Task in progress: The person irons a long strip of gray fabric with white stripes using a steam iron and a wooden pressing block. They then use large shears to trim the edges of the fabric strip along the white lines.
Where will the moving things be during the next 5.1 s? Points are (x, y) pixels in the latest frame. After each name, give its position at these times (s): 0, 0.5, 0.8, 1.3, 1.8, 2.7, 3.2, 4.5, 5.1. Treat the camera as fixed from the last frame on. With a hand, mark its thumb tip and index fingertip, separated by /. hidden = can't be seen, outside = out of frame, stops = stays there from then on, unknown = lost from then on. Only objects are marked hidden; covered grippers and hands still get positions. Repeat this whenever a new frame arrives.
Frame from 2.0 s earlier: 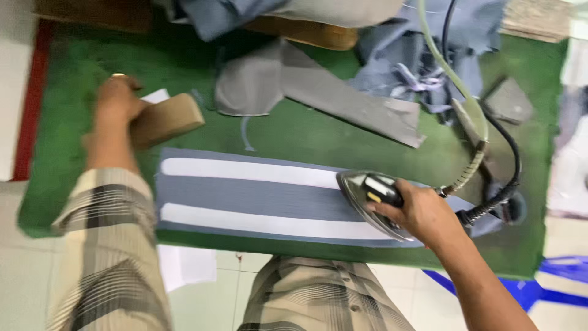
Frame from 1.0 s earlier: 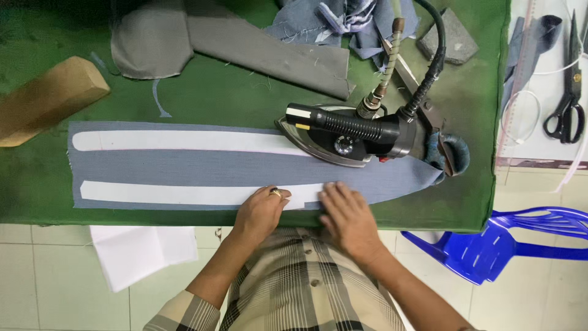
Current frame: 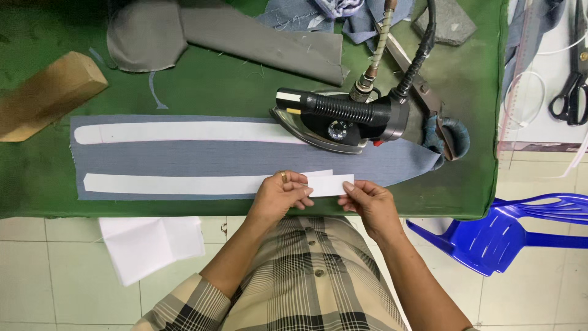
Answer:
black steam iron: (342, 120) (342, 120) (342, 120) (342, 120) (342, 120) (342, 120) (342, 120) (393, 172) (396, 192)
short white interfacing piece: (330, 186) (345, 196) (348, 201) (346, 187) (357, 180) (348, 177) (348, 176) (342, 177) hidden
left hand: (310, 191)/(307, 181) (325, 201)/(325, 188) (328, 213)/(333, 211) (324, 190)/(317, 182) (306, 184)/(309, 180) (319, 196)/(327, 184) (322, 194)/(330, 183) (320, 196)/(328, 186) (314, 195)/(323, 186)
right hand: (345, 185)/(343, 185) (360, 192)/(361, 188) (364, 195)/(365, 190) (365, 192)/(365, 186) (377, 182)/(378, 182) (365, 177)/(368, 177) (365, 177)/(372, 178) (375, 173)/(399, 165) (387, 204)/(394, 190)

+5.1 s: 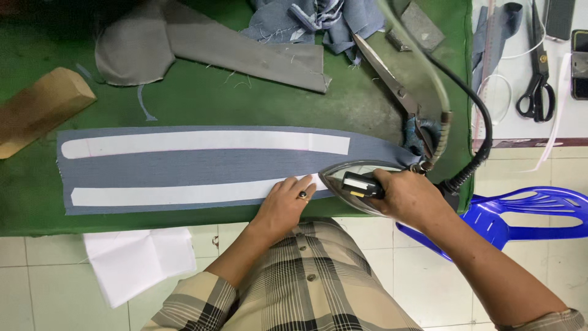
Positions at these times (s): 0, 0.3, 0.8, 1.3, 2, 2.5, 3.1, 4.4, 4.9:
black steam iron: (381, 189) (373, 186) (341, 184) (333, 181) stops
left hand: (304, 198)/(313, 188) (285, 201)/(275, 175) (275, 200)/(258, 171) (233, 197)/(233, 183) (74, 206)/(73, 212) (62, 207)/(53, 207) (205, 173)/(181, 156) (266, 191)/(250, 163) (265, 191)/(250, 164)
right hand: (374, 201)/(380, 188) (361, 201)/(363, 184) (327, 203)/(327, 183) (326, 205)/(327, 186) (329, 198)/(343, 182) (331, 197)/(345, 183) (326, 203)/(330, 187) stops

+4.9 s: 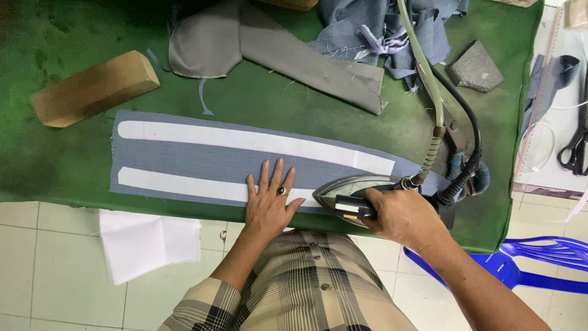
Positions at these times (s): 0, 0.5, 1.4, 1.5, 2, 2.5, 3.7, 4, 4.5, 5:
black steam iron: (377, 201) (377, 202) (376, 201) (377, 202) (379, 205) (386, 206) (410, 219) (422, 223) (448, 236) (459, 238)
wooden pressing block: (95, 88) (95, 88) (95, 88) (95, 88) (111, 83) (254, 199) (308, 205) (315, 205) (345, 204) (337, 204)
left hand: (304, 199)/(294, 170) (304, 200)/(294, 170) (242, 156)/(229, 130) (168, 124)/(163, 99) (128, 101)/(105, 53) (270, 217)/(284, 191) (322, 224)/(339, 202) (330, 222)/(346, 199) (359, 220)/(376, 195) (352, 222)/(366, 199)
right hand: (368, 221)/(374, 207) (367, 220)/(372, 204) (366, 219)/(371, 204) (367, 220)/(371, 204) (365, 218)/(373, 209) (371, 221)/(375, 208) (398, 214)/(412, 205) (411, 217)/(425, 210) (437, 228)/(450, 228) (446, 228)/(460, 226)

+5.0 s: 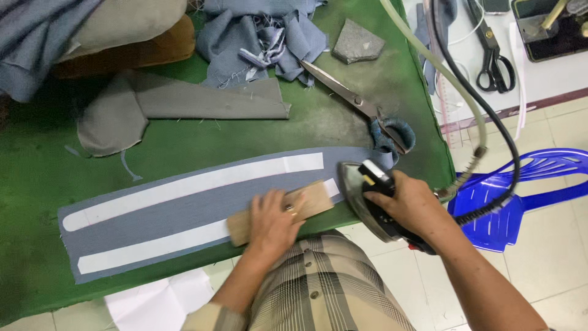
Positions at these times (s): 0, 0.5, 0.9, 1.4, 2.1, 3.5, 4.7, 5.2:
black steam iron: (388, 200) (314, 191) (312, 188) (313, 187) (314, 186) (312, 187) (365, 212) (378, 212)
wooden pressing block: (280, 213) (222, 230) (219, 230) (220, 230) (221, 228) (221, 228) (261, 218) (277, 213)
left hand: (301, 223)/(305, 198) (249, 237)/(251, 207) (250, 237)/(250, 207) (255, 235)/(244, 201) (255, 234)/(242, 200) (250, 236)/(246, 206) (285, 227)/(290, 200) (303, 222)/(305, 194)
right hand: (371, 196)/(387, 189) (295, 195)/(307, 179) (296, 196)/(308, 180) (294, 194)/(306, 181) (292, 195)/(305, 181) (276, 193)/(308, 184) (342, 214)/(366, 207) (357, 210)/(381, 207)

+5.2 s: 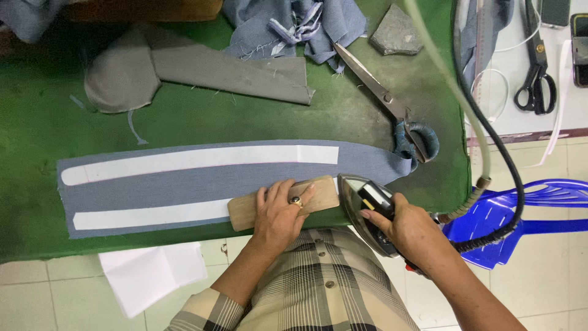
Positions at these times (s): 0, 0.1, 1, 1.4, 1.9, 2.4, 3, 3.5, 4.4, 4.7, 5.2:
black steam iron: (388, 219) (395, 219) (352, 199) (329, 197) (337, 198) (336, 197) (338, 197) (173, 235) (31, 236) stops
wooden pressing block: (283, 202) (290, 201) (221, 212) (207, 214) (204, 214) (202, 213) (189, 217) (36, 248) outside stops
left hand: (307, 215)/(314, 187) (313, 213)/(321, 185) (248, 225)/(253, 197) (235, 224)/(239, 196) (229, 220)/(235, 195) (228, 220)/(233, 195) (214, 225)/(216, 199) (71, 244)/(48, 217) (2, 218)/outside stops
right hand: (366, 213)/(391, 214) (371, 215)/(397, 217) (338, 221)/(350, 203) (324, 221)/(332, 203) (337, 220)/(345, 204) (337, 221)/(343, 204) (342, 216)/(341, 197) (158, 252)/(182, 231) (13, 251)/(28, 236) (13, 252)/(27, 235) (4, 252)/(26, 236)

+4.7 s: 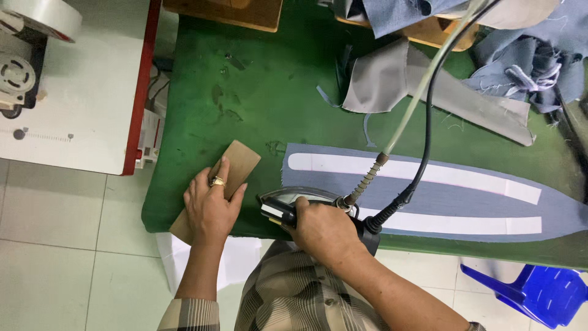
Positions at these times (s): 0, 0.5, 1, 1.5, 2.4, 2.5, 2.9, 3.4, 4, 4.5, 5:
black steam iron: (314, 215) (316, 215) (315, 216) (317, 218) (317, 217) (317, 217) (318, 217) (317, 217) (317, 217) (336, 224) (463, 237)
wooden pressing block: (216, 191) (217, 191) (218, 191) (218, 191) (218, 191) (219, 191) (219, 191) (218, 191) (218, 190) (222, 190) (321, 213)
left hand: (244, 187)/(225, 159) (244, 187)/(225, 159) (244, 187)/(226, 159) (245, 188)/(226, 159) (245, 187)/(227, 159) (245, 187)/(227, 159) (245, 187)/(226, 158) (245, 187)/(226, 159) (246, 186)/(226, 158) (246, 188)/(227, 157) (335, 234)/(355, 213)
right hand: (296, 228)/(305, 214) (292, 226)/(305, 215) (294, 228)/(305, 213) (297, 226)/(306, 215) (294, 225)/(305, 213) (296, 225)/(305, 214) (295, 224)/(305, 213) (295, 225)/(304, 211) (295, 226)/(305, 213) (322, 226)/(324, 222) (451, 250)/(451, 235)

